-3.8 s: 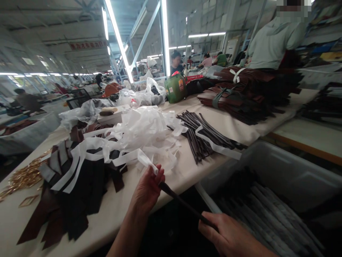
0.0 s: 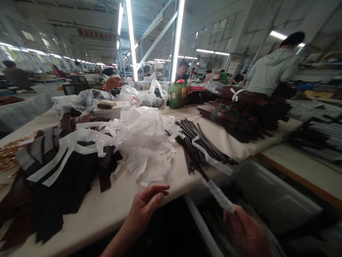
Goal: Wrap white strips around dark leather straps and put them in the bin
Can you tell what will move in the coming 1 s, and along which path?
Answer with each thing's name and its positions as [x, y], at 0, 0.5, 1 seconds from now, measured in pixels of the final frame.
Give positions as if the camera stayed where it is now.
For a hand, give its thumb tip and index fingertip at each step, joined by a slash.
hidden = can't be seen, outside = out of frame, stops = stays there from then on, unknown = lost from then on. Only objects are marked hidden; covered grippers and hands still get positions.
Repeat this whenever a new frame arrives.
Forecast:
dark leather strap: [213, 188] [279, 255] hidden
white wrapping strip: [220, 196] outside hidden
white wrapping strip: hidden [163, 174] [147, 161]
left hand: [163, 192]/[168, 188] [156, 180]/[154, 177] [151, 171]/[152, 173]
right hand: [231, 214]/[226, 216] outside unknown

